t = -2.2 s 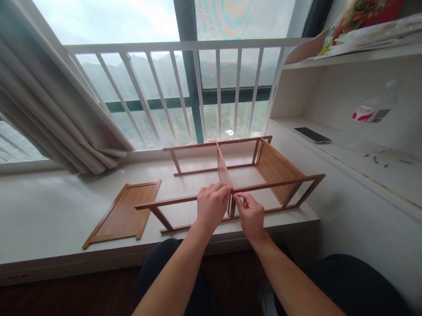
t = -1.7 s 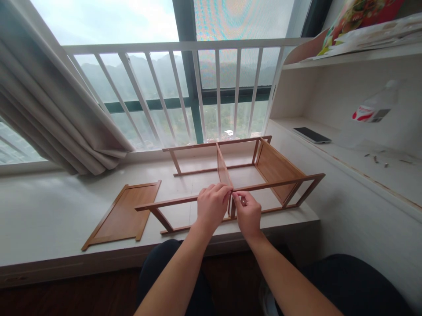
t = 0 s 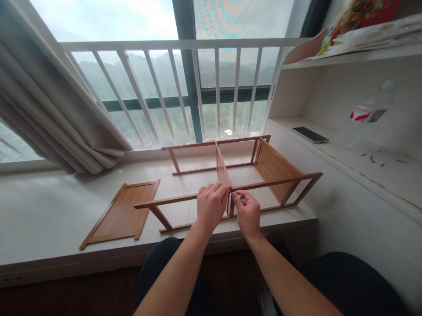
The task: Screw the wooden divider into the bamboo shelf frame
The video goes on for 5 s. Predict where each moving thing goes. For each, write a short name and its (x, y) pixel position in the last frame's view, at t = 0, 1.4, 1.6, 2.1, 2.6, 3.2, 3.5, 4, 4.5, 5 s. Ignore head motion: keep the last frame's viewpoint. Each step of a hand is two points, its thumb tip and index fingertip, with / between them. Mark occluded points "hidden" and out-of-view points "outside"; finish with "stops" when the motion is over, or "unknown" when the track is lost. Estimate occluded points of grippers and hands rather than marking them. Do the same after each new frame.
small metal hex key: (242, 199) hidden hidden (240, 208) (238, 206) (236, 205) (236, 204) (233, 207) (235, 203) (238, 205)
left hand: (228, 190)/(232, 188) (243, 212)/(244, 210) (242, 208)/(242, 210) (239, 201)/(239, 203) (236, 198)/(237, 200) (235, 197)/(237, 198) (235, 197)/(237, 198) (234, 196)/(236, 198) (236, 196)/(235, 203) (237, 199)/(239, 202)
right hand: (233, 193)/(233, 195) (248, 204)/(244, 195) (245, 204)/(241, 195) (240, 217)/(242, 216) (238, 210)/(240, 210) (235, 210)/(238, 210) (235, 210)/(237, 211) (235, 209)/(236, 211) (239, 205)/(234, 212) (243, 206)/(238, 215)

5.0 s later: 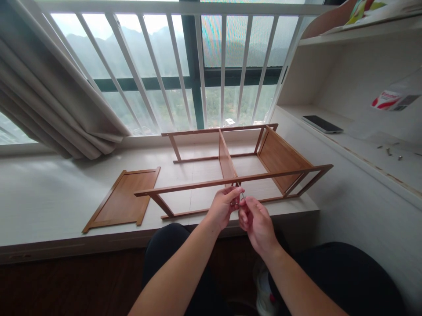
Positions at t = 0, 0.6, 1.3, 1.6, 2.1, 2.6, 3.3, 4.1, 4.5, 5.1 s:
right hand: (248, 197)/(242, 205) (243, 198)/(241, 204) (246, 196)/(238, 202) (244, 197)/(239, 200) (246, 197)/(240, 205) (240, 198)/(239, 202) (246, 194)/(238, 199) (243, 197)/(238, 206) (237, 199)/(239, 205) (235, 199)/(239, 205)

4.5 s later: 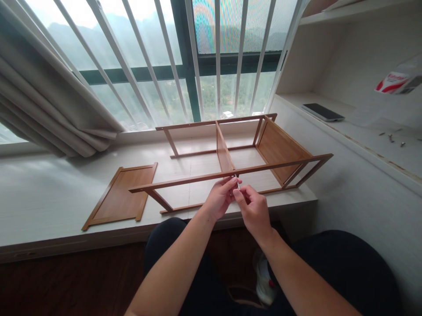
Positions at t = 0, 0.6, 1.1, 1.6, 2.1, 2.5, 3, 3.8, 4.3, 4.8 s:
right hand: (234, 192)/(237, 198) (232, 192)/(236, 198) (242, 185)/(236, 194) (242, 187)/(237, 193) (243, 190)/(237, 198) (238, 192)/(236, 197) (241, 187)/(236, 195) (246, 188)/(239, 196) (241, 189)/(237, 197) (239, 190)/(236, 196)

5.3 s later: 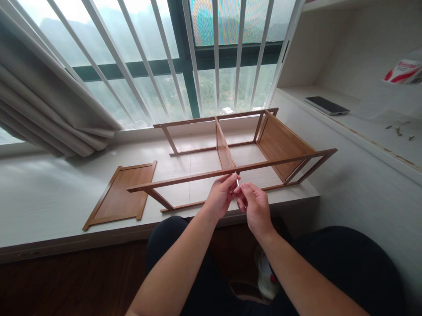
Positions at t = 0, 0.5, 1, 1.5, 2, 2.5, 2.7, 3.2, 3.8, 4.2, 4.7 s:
right hand: (244, 184)/(237, 193) (242, 186)/(237, 193) (246, 185)/(241, 194) (241, 186)/(238, 193) (244, 186)/(239, 193) (245, 185)/(241, 195) (248, 186)/(242, 196) (242, 190)/(239, 198) (235, 188)/(239, 196) (236, 188)/(238, 196) (240, 187)/(238, 194)

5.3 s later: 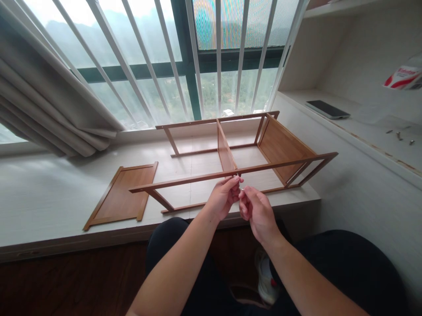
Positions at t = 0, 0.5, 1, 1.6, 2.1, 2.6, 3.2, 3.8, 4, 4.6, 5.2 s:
right hand: (248, 186)/(242, 197) (237, 190)/(241, 199) (243, 186)/(240, 197) (242, 188)/(239, 196) (241, 190)/(240, 199) (236, 191)/(240, 199) (244, 185)/(241, 196) (239, 192)/(239, 199) (237, 195)/(239, 202) (237, 191)/(240, 199) (241, 188)/(239, 195)

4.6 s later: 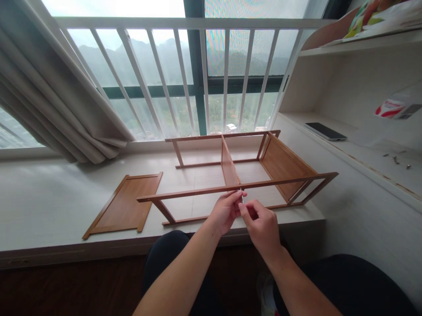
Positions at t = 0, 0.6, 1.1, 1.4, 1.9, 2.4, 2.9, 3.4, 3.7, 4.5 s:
right hand: (241, 206)/(244, 214) (245, 203)/(243, 210) (242, 205)/(244, 212) (248, 200)/(244, 211) (250, 202)/(243, 212) (243, 208)/(242, 213) (247, 201)/(244, 211) (247, 203)/(245, 210) (252, 201)/(245, 212) (244, 205)/(245, 211)

